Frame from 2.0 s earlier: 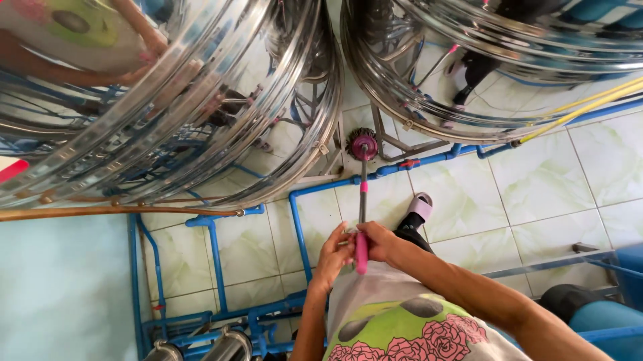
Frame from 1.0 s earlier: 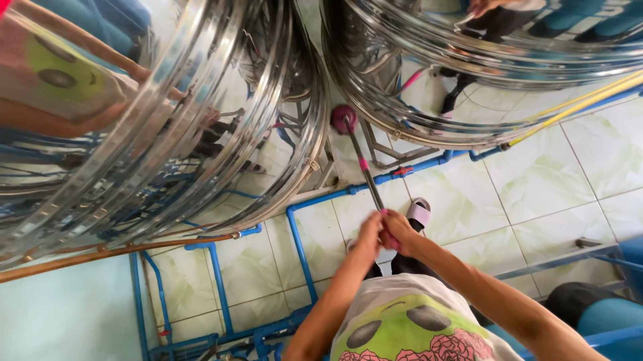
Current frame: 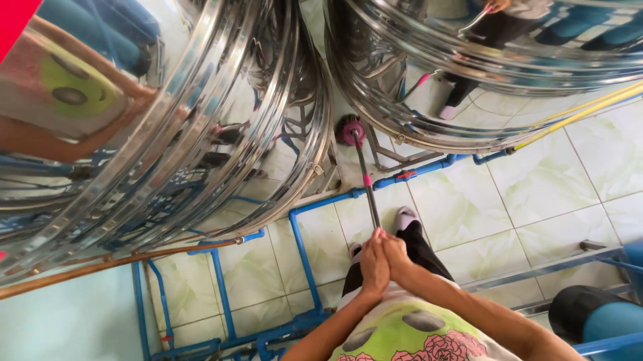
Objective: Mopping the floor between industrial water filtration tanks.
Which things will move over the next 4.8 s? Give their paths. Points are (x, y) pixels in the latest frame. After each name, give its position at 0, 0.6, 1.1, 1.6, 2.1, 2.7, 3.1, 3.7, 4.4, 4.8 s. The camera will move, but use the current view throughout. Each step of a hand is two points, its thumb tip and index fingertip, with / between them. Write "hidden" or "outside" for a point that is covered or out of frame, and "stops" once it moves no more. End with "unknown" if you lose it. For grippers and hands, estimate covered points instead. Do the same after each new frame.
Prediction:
pink spin mop with metal handle: (368, 183) (355, 158) (340, 189) (333, 205) (365, 220) (450, 231) (458, 218) (406, 181) (407, 164) (408, 146)
left hand: (377, 236)/(378, 227) (357, 199)/(356, 202) (320, 229)/(322, 231) (334, 223)/(337, 228) (377, 203)/(373, 208) (454, 208)/(459, 216) (476, 214)/(477, 216) (420, 210)/(427, 215) (417, 202)/(420, 201) (402, 193)/(399, 183)
right hand: (380, 231)/(375, 232) (357, 203)/(351, 209) (315, 235)/(310, 239) (320, 249)/(323, 253) (370, 288)/(362, 287) outside (555, 336)/(509, 315) (426, 216)/(426, 220) (418, 208)/(417, 211) (404, 198)/(401, 204)

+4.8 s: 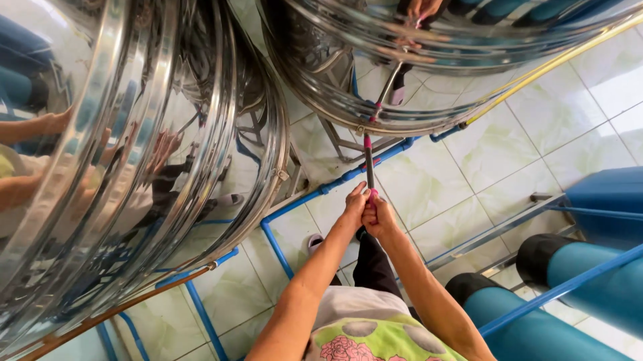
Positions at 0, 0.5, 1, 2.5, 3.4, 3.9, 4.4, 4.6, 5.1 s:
pink spin mop with metal handle: (368, 145) (370, 162) (370, 164) (358, 147) (355, 166) (366, 168) (370, 172) (376, 179) (391, 215)
left hand: (370, 192)/(366, 182) (377, 199)/(381, 199) (382, 189)/(385, 185) (365, 187)/(370, 188) (361, 192)/(367, 188) (385, 181)/(371, 169) (394, 197)/(390, 197) (395, 218)/(394, 221) (433, 320)/(426, 300)
right hand: (373, 196)/(372, 203) (380, 206)/(383, 211) (387, 194)/(388, 196) (369, 192)/(369, 197) (361, 208)/(359, 211) (387, 189)/(387, 216) (371, 166)/(366, 179) (366, 167)/(370, 171) (374, 198)/(377, 201)

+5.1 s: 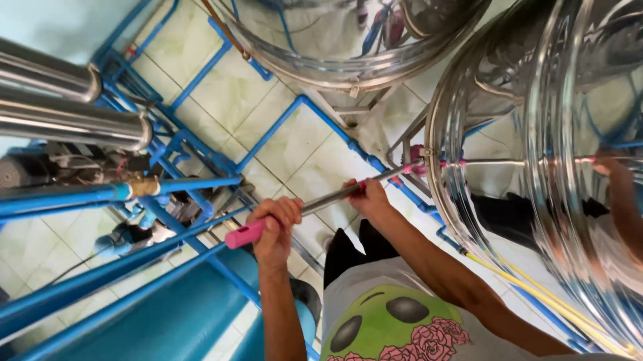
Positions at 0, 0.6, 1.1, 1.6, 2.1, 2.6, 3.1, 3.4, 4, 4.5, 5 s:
pink spin mop with metal handle: (354, 189) (330, 205) (316, 234) (296, 261) (319, 265) (356, 292) (407, 345) outside (351, 296) (272, 239) (286, 261)
left hand: (268, 224)/(284, 221) (228, 247)/(241, 247) (187, 319)/(202, 317) outside (329, 272)/(323, 264) (377, 268)/(380, 266) (465, 349)/(452, 338) (444, 335)/(447, 329) (388, 280)/(394, 283) (310, 261)/(314, 263) (334, 270)/(337, 272)
right hand: (365, 180)/(363, 183) (348, 187)/(346, 189) (327, 211)/(322, 216) (300, 237)/(295, 244) (365, 266)/(360, 257) (366, 335)/(365, 319) outside outside (400, 354)/outside (307, 281)/(302, 285) (321, 313)/(316, 319)

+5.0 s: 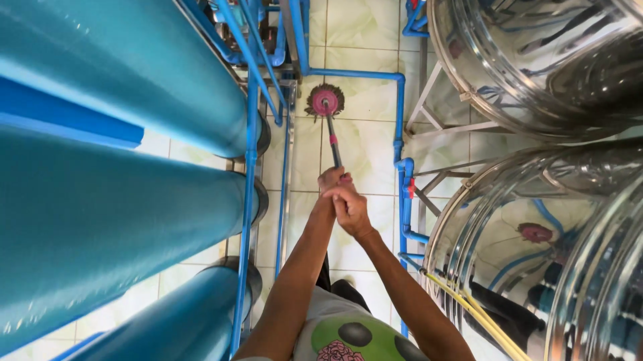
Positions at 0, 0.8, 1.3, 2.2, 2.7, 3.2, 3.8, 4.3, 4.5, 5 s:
pink spin mop with metal handle: (334, 142) (330, 151) (378, 204) (390, 235) (394, 283) (385, 256) (334, 321) (343, 281) (348, 297) (344, 296)
left hand: (341, 193)/(342, 196) (347, 177)/(348, 181) (387, 238)/(383, 236) (394, 264)/(394, 261) (398, 303)/(397, 310) (378, 267)/(381, 278) (351, 334)/(356, 337) (369, 310)/(373, 317) (371, 327)/(372, 328) (364, 302)/(363, 305)
right hand: (336, 195)/(329, 195) (345, 201)/(337, 199) (386, 273)/(381, 270) (392, 311)/(386, 307) outside (384, 332)/(378, 330) outside outside/(384, 355) outside outside

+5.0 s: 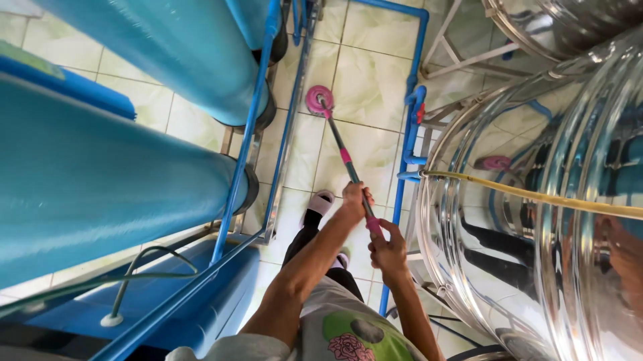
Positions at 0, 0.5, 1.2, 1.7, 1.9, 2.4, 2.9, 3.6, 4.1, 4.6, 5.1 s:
pink spin mop with metal handle: (346, 156) (333, 146) (300, 118) (298, 93) (298, 80) (301, 103) (296, 103) (305, 111) (314, 104) (319, 104) (319, 110)
left hand: (362, 181)/(361, 184) (357, 174)/(353, 174) (320, 139)/(325, 142) (321, 127)/(321, 126) (321, 118)/(315, 117) (321, 151)/(311, 147) (313, 150)/(300, 141) (330, 157)/(315, 152) (347, 149)/(331, 144) (360, 151)/(344, 144) (365, 157)/(359, 156)
right hand: (372, 234)/(374, 222) (369, 245)/(376, 226) (328, 170)/(333, 154) (325, 143)/(328, 135) (327, 130)/(329, 125) (320, 166)/(325, 158) (312, 167)/(315, 161) (332, 171)/(335, 165) (358, 165)/(355, 151) (366, 160)/(366, 149) (374, 154)/(373, 143)

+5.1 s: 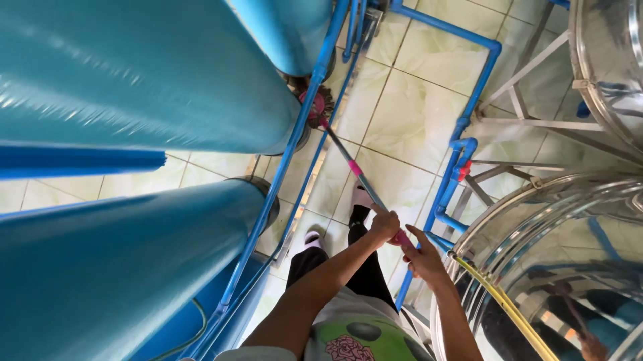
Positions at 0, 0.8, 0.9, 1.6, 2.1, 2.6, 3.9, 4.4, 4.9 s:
pink spin mop with metal handle: (356, 168) (324, 185) (323, 188) (320, 224) (322, 238) (325, 250) (302, 276) (323, 232) (325, 225)
left hand: (395, 223)/(388, 217) (381, 205)/(370, 211) (379, 205)/(370, 213) (381, 242)/(377, 243) (375, 273)/(369, 271) (375, 282)/(371, 279) (361, 267)/(357, 275) (385, 239)/(382, 238) (367, 232)/(371, 226)
right hand: (405, 246)/(407, 229) (377, 241)/(380, 231) (377, 242)/(378, 231) (393, 281)/(388, 265) (380, 304)/(381, 285) (376, 317)/(376, 301) (367, 306)/(362, 295) (383, 280)/(378, 261) (406, 319)/(397, 283)

